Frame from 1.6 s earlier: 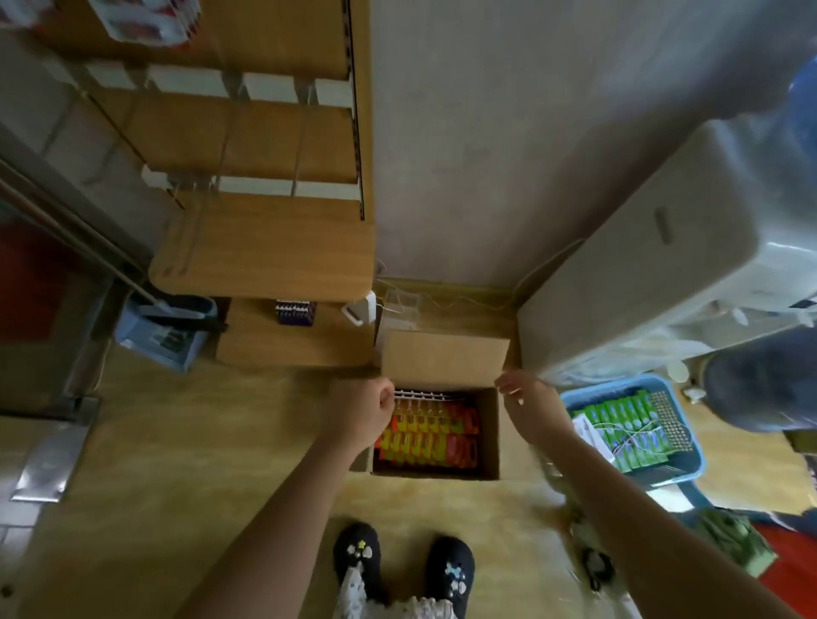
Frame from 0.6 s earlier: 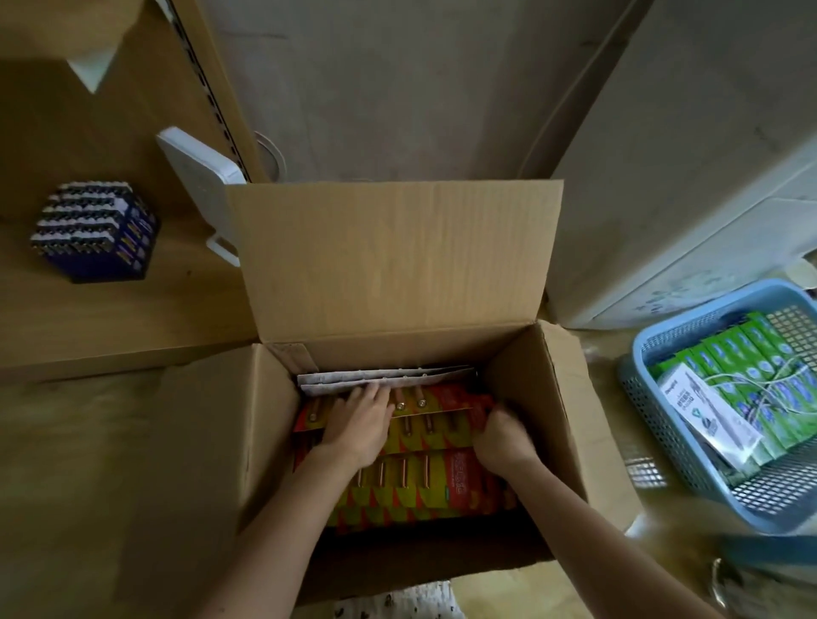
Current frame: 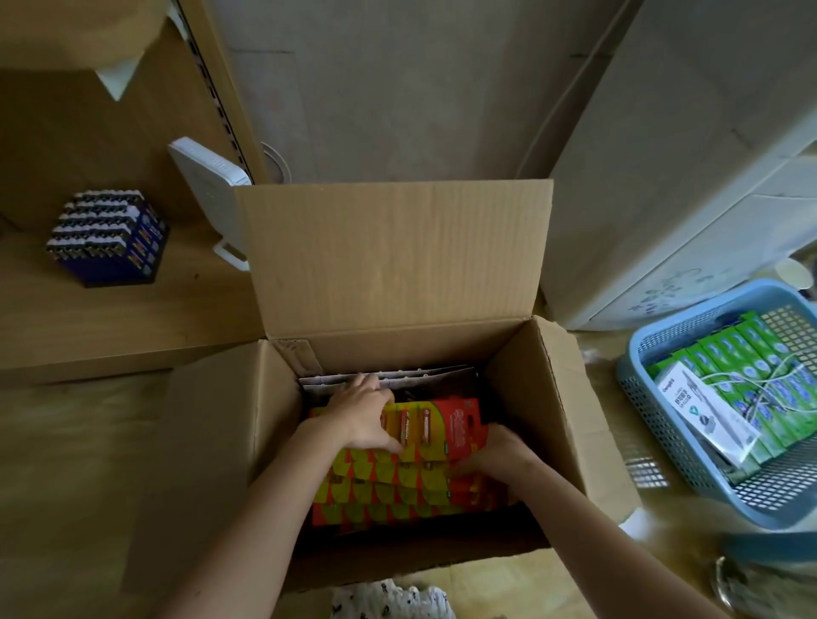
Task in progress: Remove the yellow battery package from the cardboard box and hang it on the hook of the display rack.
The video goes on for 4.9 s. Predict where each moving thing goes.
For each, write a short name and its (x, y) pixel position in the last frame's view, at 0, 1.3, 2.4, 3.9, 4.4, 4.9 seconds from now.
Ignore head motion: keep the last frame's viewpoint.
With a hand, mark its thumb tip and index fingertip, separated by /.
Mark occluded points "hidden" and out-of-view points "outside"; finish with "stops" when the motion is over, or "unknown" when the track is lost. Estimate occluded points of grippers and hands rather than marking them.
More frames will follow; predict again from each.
yellow battery package: (393, 430) hidden hidden outside outside outside
yellow battery package: (406, 470) hidden hidden outside outside outside

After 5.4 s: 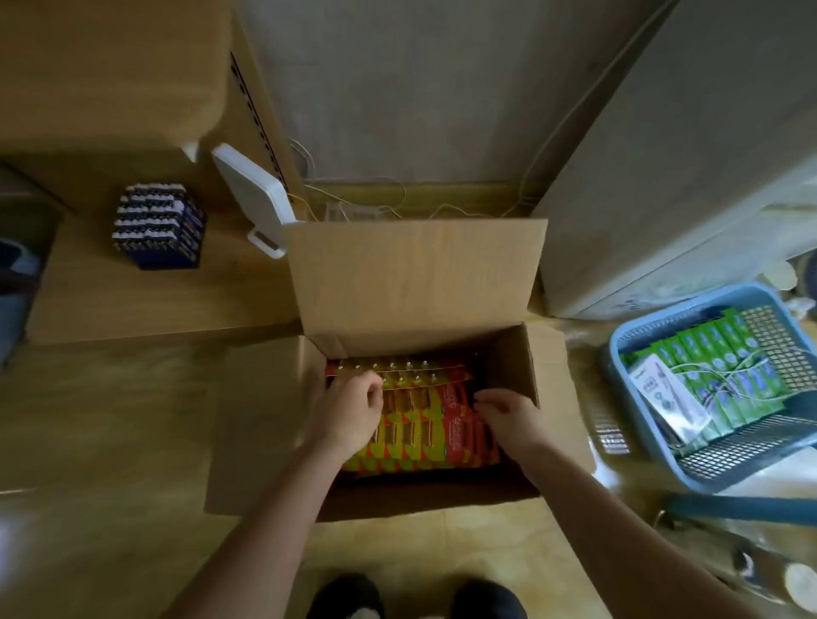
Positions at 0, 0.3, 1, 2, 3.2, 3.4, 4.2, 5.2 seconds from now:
yellow battery package: (402, 378) (403, 377) (408, 377) (294, 352) hidden hidden outside outside
yellow battery package: hidden (414, 398) (410, 402) (493, 313) hidden hidden outside outside
left hand: (380, 382)/(385, 375) (400, 351)/(399, 355) (415, 386)/(405, 353) (294, 309)/(298, 308) unknown
right hand: (485, 397)/(475, 390) (462, 374)/(461, 384) (444, 391)/(446, 375) (522, 190)/(511, 206) unknown

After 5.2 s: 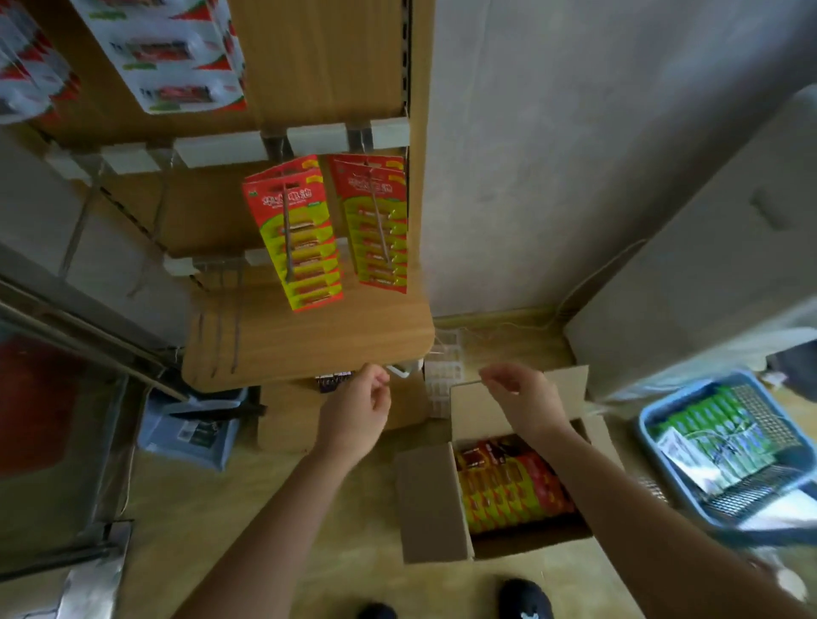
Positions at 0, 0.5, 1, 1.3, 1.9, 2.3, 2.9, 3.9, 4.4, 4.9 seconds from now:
yellow battery package: (504, 479) (504, 479) (504, 479) (504, 479) (504, 470) (505, 462) (528, 459) (298, 352) (306, 346) (309, 322)
yellow battery package: hidden hidden hidden hidden (508, 492) (519, 488) (595, 451) (393, 333) (399, 331) (393, 326)
left hand: (386, 381)/(389, 374) (525, 463)/(527, 466) (535, 489)/(535, 481) (518, 481)/(516, 473) (515, 472)/(508, 443) (521, 477)/(514, 447) (523, 445)/(528, 446) (278, 317)/(272, 305) (288, 301)/(282, 289) (291, 282)/(286, 267)
right hand: (486, 375)/(478, 368) (653, 465)/(635, 460) (612, 474)/(596, 469) (567, 478)/(556, 475) (529, 489)/(529, 474) (538, 477)/(538, 472) (609, 425)/(605, 422) (407, 275)/(402, 282) (408, 274)/(405, 283) (406, 268)/(403, 275)

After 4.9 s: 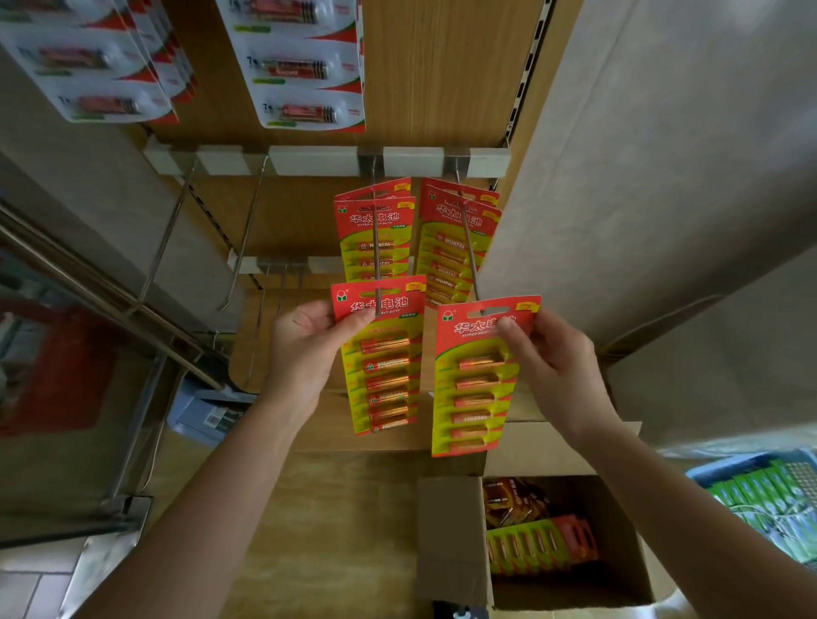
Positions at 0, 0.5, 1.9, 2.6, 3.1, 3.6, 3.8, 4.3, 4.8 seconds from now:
yellow battery package: (382, 354) (383, 320) (377, 252) stops
yellow battery package: (477, 376) (459, 324) (453, 254) stops
yellow battery package: (536, 545) (536, 545) (536, 545) (548, 546) (530, 538) (515, 511) (525, 511) (536, 523) (445, 491)
yellow battery package: hidden hidden hidden (569, 567) (569, 567) (564, 565) (592, 571) (689, 555) (676, 575)
left hand: (373, 312)/(370, 296) (371, 279)/(370, 266) (537, 484)/(534, 494) (560, 530)/(555, 515) (547, 543)/(545, 526) (523, 505)/(517, 502) (530, 509)/(526, 505) (539, 525)/(545, 531) (444, 505)/(445, 496)
right hand: (506, 321)/(496, 325) (483, 269)/(479, 276) (677, 533)/(653, 520) (604, 534)/(588, 522) (576, 534)/(570, 528) (584, 543)/(575, 535) (593, 542)/(581, 534) (683, 509)/(669, 495) (619, 478)/(610, 457)

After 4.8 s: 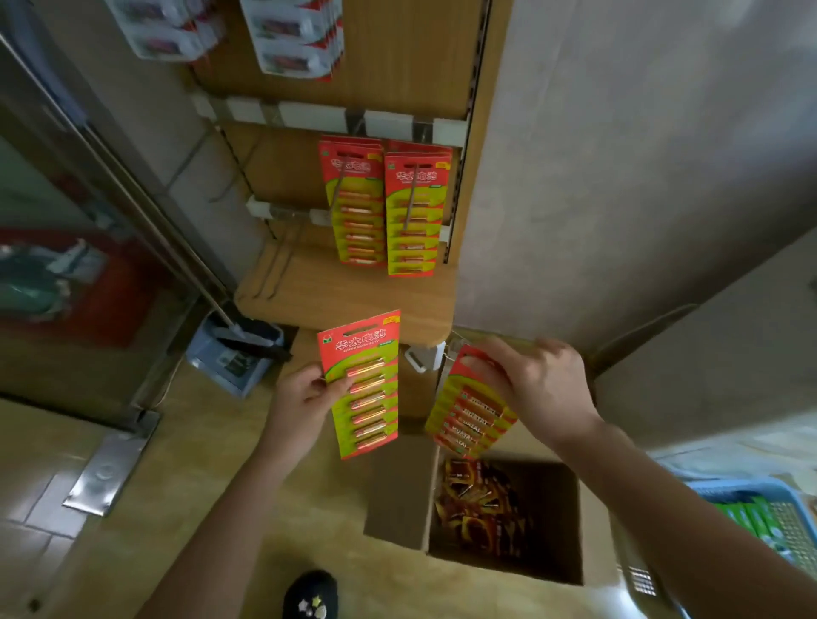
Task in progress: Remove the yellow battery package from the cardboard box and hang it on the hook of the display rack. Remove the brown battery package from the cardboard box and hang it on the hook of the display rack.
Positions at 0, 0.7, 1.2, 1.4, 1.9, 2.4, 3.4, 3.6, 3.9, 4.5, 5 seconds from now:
yellow battery package: (364, 384) (302, 283) (321, 268) (323, 275) (333, 275) (351, 230) (349, 213) (349, 213) (349, 213) hidden hidden
yellow battery package: (475, 403) (364, 298) (380, 276) (385, 272) (405, 267) (409, 218) (414, 221) (414, 221) (414, 221) hidden hidden
left hand: (351, 379)/(355, 375) (293, 272)/(300, 267) (310, 255)/(317, 251) (314, 259)/(321, 252) (322, 256)/(328, 252) (338, 206)/(344, 211) (376, 348)/(380, 347) (433, 406)/(435, 408) (474, 475)/(474, 478) (481, 490)/(482, 488) (481, 468)/(473, 455)
right hand: (468, 351)/(478, 351) (378, 280)/(399, 268) (383, 237)/(406, 239) (383, 237)/(404, 237) (405, 229)/(418, 232) (399, 183)/(415, 183) (477, 364)/(474, 348) (521, 423)/(512, 413) (582, 503)/(563, 494) (536, 524)/(522, 522) (497, 541)/(499, 520)

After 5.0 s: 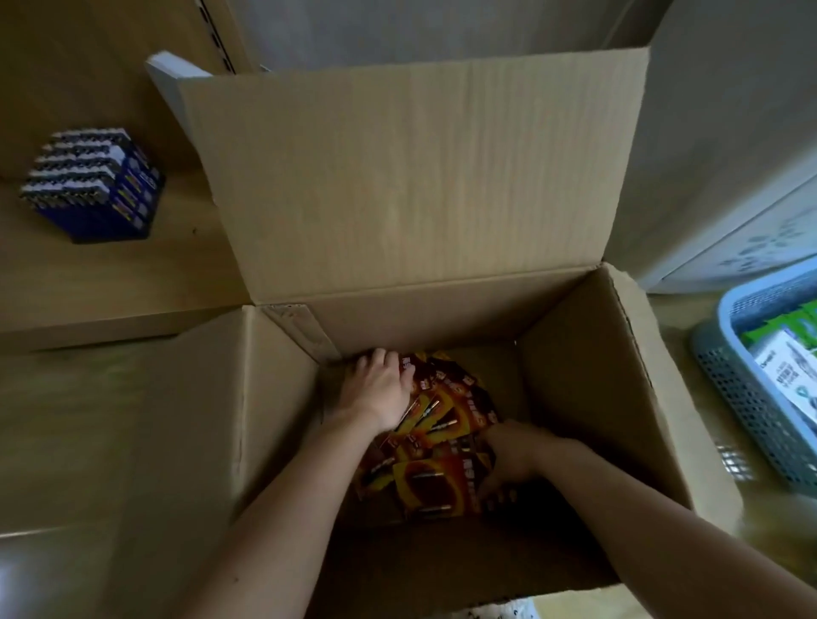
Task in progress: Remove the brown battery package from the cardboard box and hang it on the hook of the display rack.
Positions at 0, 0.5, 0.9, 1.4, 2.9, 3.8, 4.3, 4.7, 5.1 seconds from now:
brown battery package: (377, 389) (369, 417) (372, 427) (387, 419) hidden hidden hidden hidden hidden
brown battery package: (437, 482) (449, 481) (457, 443) (503, 401) hidden hidden hidden hidden hidden
left hand: (413, 363)/(397, 348) (402, 407)/(375, 372) (396, 388)/(365, 389) (387, 385)/(381, 383) unknown
right hand: (475, 492)/(472, 448) (471, 456)/(479, 435) (461, 423)/(469, 395) (499, 370)/(498, 368) unknown

